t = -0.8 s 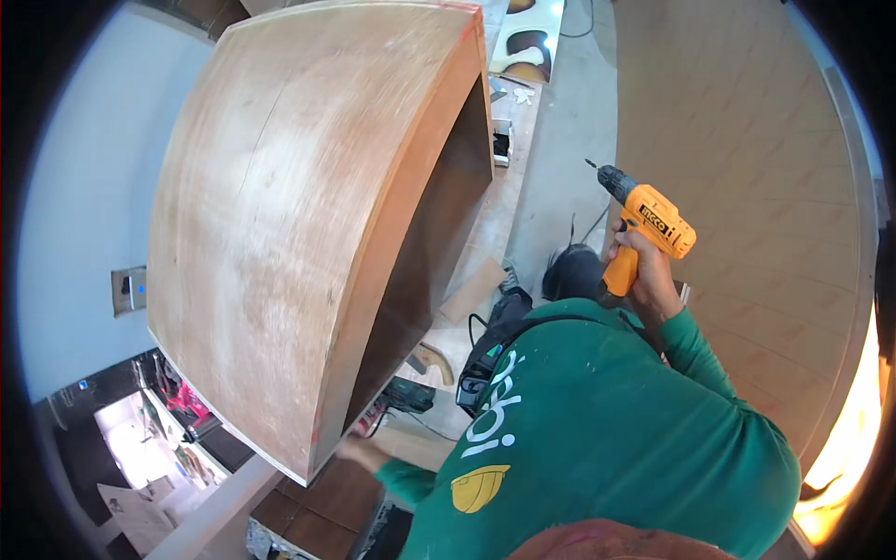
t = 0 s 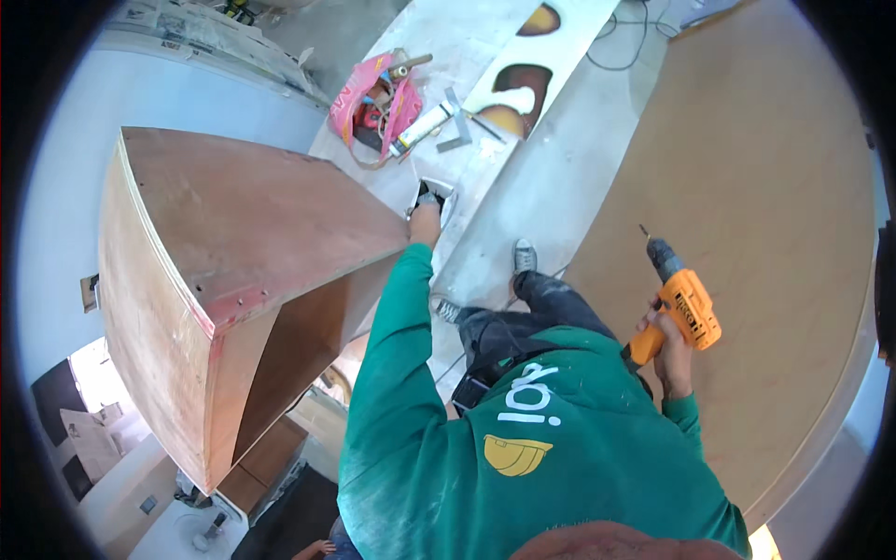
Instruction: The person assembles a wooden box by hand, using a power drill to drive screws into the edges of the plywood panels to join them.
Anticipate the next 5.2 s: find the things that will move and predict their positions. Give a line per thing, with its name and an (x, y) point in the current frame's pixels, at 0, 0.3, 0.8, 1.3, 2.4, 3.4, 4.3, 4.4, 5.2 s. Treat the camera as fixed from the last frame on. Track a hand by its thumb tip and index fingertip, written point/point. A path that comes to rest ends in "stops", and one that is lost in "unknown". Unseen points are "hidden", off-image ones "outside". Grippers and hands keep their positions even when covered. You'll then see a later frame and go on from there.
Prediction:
orange cordless drill: (685, 304) (682, 301) (684, 297) (642, 227) hidden hidden hidden hidden hidden
small black screw: hidden hidden hidden hidden (193, 225) (220, 231) (211, 234) (203, 250) (160, 423)
left hand: (435, 208)/(437, 210) (433, 204)/(433, 205) (446, 192)/(446, 195) (475, 315)/(476, 311) (159, 354)/(167, 335) (172, 361)/(165, 350) (168, 364)/(161, 349) (161, 387)/(146, 354) unknown
right hand: (656, 318)/(659, 298) (656, 312)/(657, 292) (649, 321)/(653, 295) (611, 253)/(609, 226) unknown

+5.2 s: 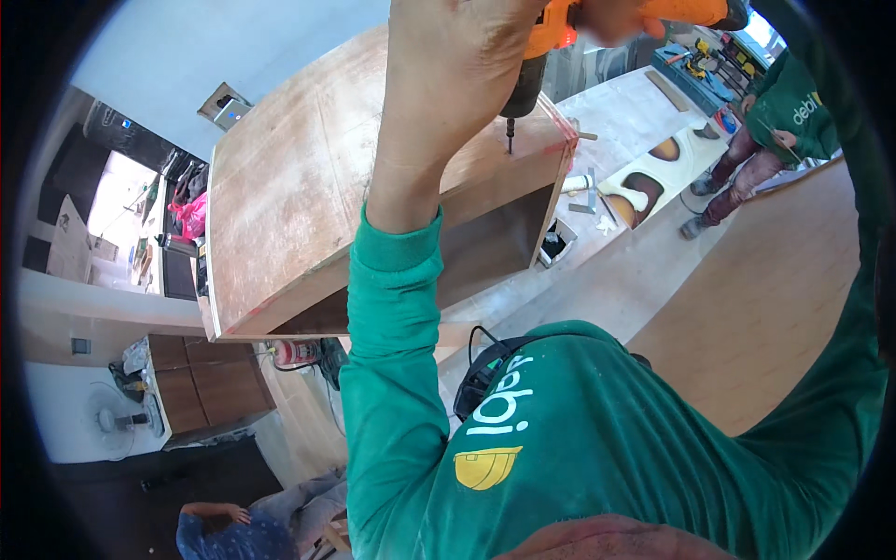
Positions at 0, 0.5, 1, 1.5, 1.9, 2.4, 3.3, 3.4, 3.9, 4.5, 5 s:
orange cordless drill: (552, 28) (558, 33) (552, 56) (490, 18) (480, 12) (778, 251) (709, 356) (709, 353) (728, 276) (571, 69) (480, 41)
left hand: outside outside outside (597, 19)/outside (526, 83)/(451, 27) (563, 257)/(564, 255) (540, 248)/(536, 248) (544, 239)/(541, 237) (556, 243)/(555, 243) (321, 216)/(322, 213) (340, 218)/(332, 217)
right hand: (616, 57)/(577, 31) (618, 56)/(556, 33) (596, 62)/(547, 35) (583, 74)/(533, 49) (624, 52)/(546, 18) (752, 269)/(752, 249) (690, 374)/(689, 363) (689, 373)/(688, 360) (709, 307)/(705, 278) (572, 147)/(552, 111) (514, 126)/(489, 92)

